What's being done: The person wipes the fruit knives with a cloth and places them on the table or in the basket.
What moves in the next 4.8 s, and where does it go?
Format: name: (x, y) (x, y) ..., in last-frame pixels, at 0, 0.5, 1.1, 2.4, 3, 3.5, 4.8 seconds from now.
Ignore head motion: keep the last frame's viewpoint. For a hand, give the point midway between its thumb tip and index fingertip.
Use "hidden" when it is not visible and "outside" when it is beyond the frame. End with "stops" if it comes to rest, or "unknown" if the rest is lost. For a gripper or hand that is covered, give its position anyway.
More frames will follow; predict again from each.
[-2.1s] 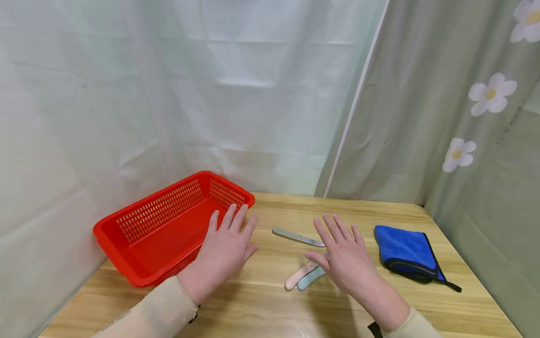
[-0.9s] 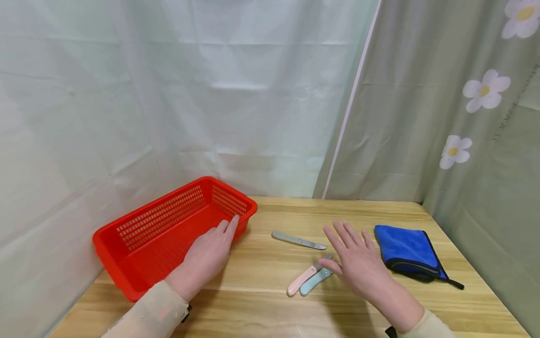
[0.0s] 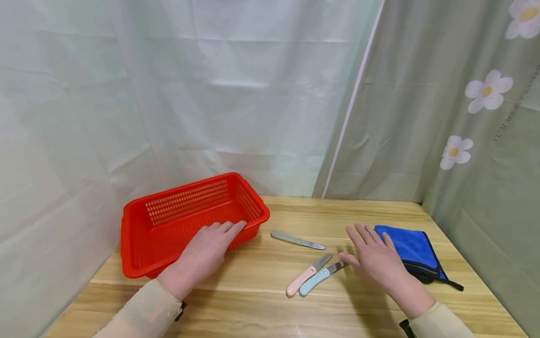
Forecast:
red plastic basket: (193, 223) (199, 217) (206, 212) (213, 207) stops
blue cloth with black trim: (411, 251) (411, 251) (415, 242) (399, 245) (400, 245) (387, 255) (378, 271)
left hand: (227, 236) (223, 237) (221, 237) (218, 236) (237, 232) (257, 236) (296, 273)
right hand: (335, 242) (357, 241) (370, 238) (354, 249) (361, 242) (362, 245) (353, 255)

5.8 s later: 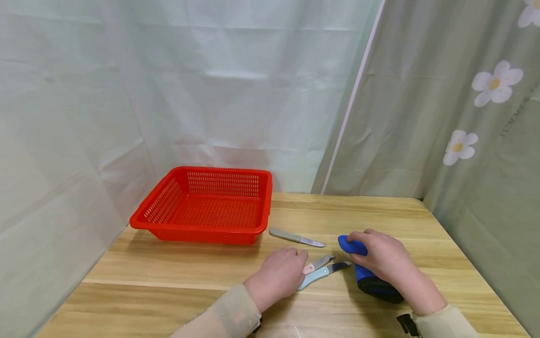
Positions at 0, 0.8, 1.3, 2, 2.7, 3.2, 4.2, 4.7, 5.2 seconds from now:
blue cloth with black trim: (366, 269) (364, 269) (362, 269) (360, 268) (355, 263) (345, 261) (317, 266) stops
pink-handled fruit knife: (310, 268) (307, 266) (307, 265) (307, 264) (292, 243) (283, 240) stops
light-blue-handled fruit knife: (325, 271) (325, 271) (308, 282) stops
left hand: (293, 270) (291, 268) (295, 269) (292, 264) (277, 248) (270, 245) stops
right hand: (339, 251) (337, 251) (337, 251) (335, 250) (329, 240) (320, 237) (292, 246) (287, 249) (291, 246)

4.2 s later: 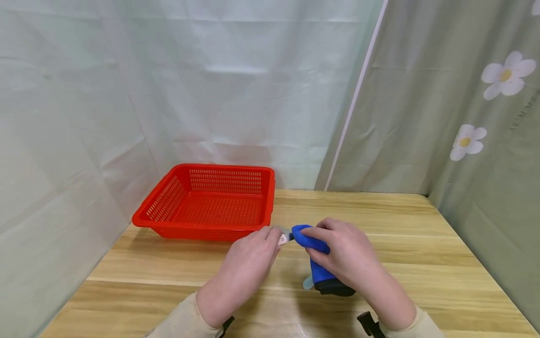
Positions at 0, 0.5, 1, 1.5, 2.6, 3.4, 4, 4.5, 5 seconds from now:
blue cloth with black trim: (321, 265) (315, 268) (318, 265) (326, 261) (332, 258) (314, 269) (319, 267) (326, 262) (333, 260)
right hand: (295, 244) (290, 248) (294, 244) (302, 239) (309, 234) (289, 248) (294, 245) (302, 239) (311, 236)

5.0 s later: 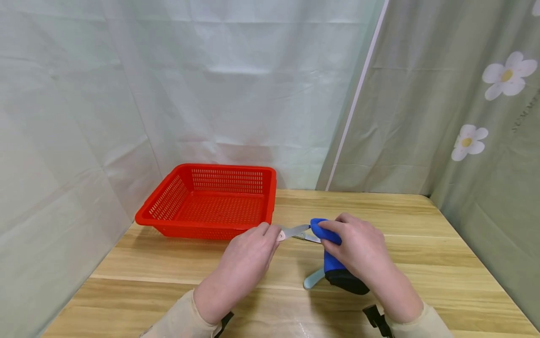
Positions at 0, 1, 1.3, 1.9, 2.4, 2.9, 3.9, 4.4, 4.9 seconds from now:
blue cloth with black trim: (333, 259) (336, 258) (336, 258) (335, 258) (332, 259) (320, 264) (318, 266) (326, 262) (331, 259)
right hand: (312, 235) (314, 234) (313, 234) (313, 233) (310, 233) (296, 241) (294, 245) (303, 239) (310, 234)

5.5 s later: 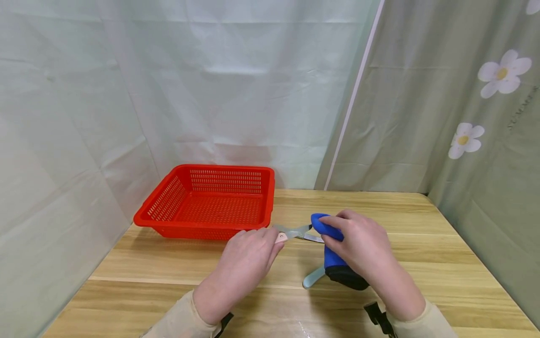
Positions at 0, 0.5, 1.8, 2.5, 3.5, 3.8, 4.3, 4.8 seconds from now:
blue cloth with black trim: (333, 256) (316, 266) (323, 262) (330, 258) (336, 254) (338, 254) (335, 248) (326, 241)
pink-handled fruit knife: (282, 238) (283, 240) (282, 240) (282, 238) (280, 236) (277, 228) (263, 210) (252, 190)
left hand: (270, 245) (271, 248) (272, 247) (271, 247) (264, 242) (259, 233) (244, 219) (234, 201)
right hand: (312, 231) (293, 243) (300, 239) (310, 232) (315, 229) (316, 229) (313, 224) (303, 218)

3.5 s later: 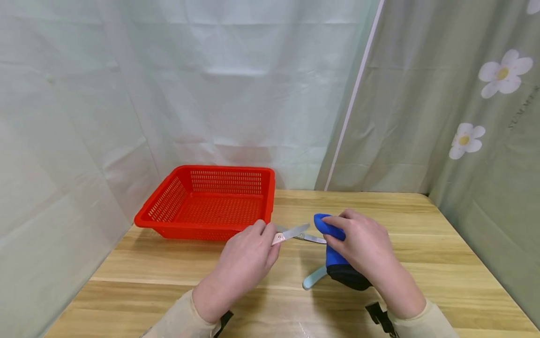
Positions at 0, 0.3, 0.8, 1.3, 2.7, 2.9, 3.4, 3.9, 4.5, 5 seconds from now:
blue cloth with black trim: (336, 255) (338, 255) (335, 249) (326, 242) (311, 246) (312, 247) (314, 249) (321, 248) (329, 248) (338, 250)
pink-handled fruit knife: (279, 238) (277, 229) (264, 212) (253, 191) (254, 202) (255, 204) (257, 204) (254, 210) (249, 217) (249, 217)
left hand: (264, 243) (259, 234) (244, 220) (234, 202) (239, 217) (240, 218) (241, 220) (241, 221) (244, 204) (255, 195)
right hand: (315, 230) (316, 230) (313, 225) (303, 219) (288, 226) (289, 228) (292, 230) (298, 227) (306, 227) (315, 228)

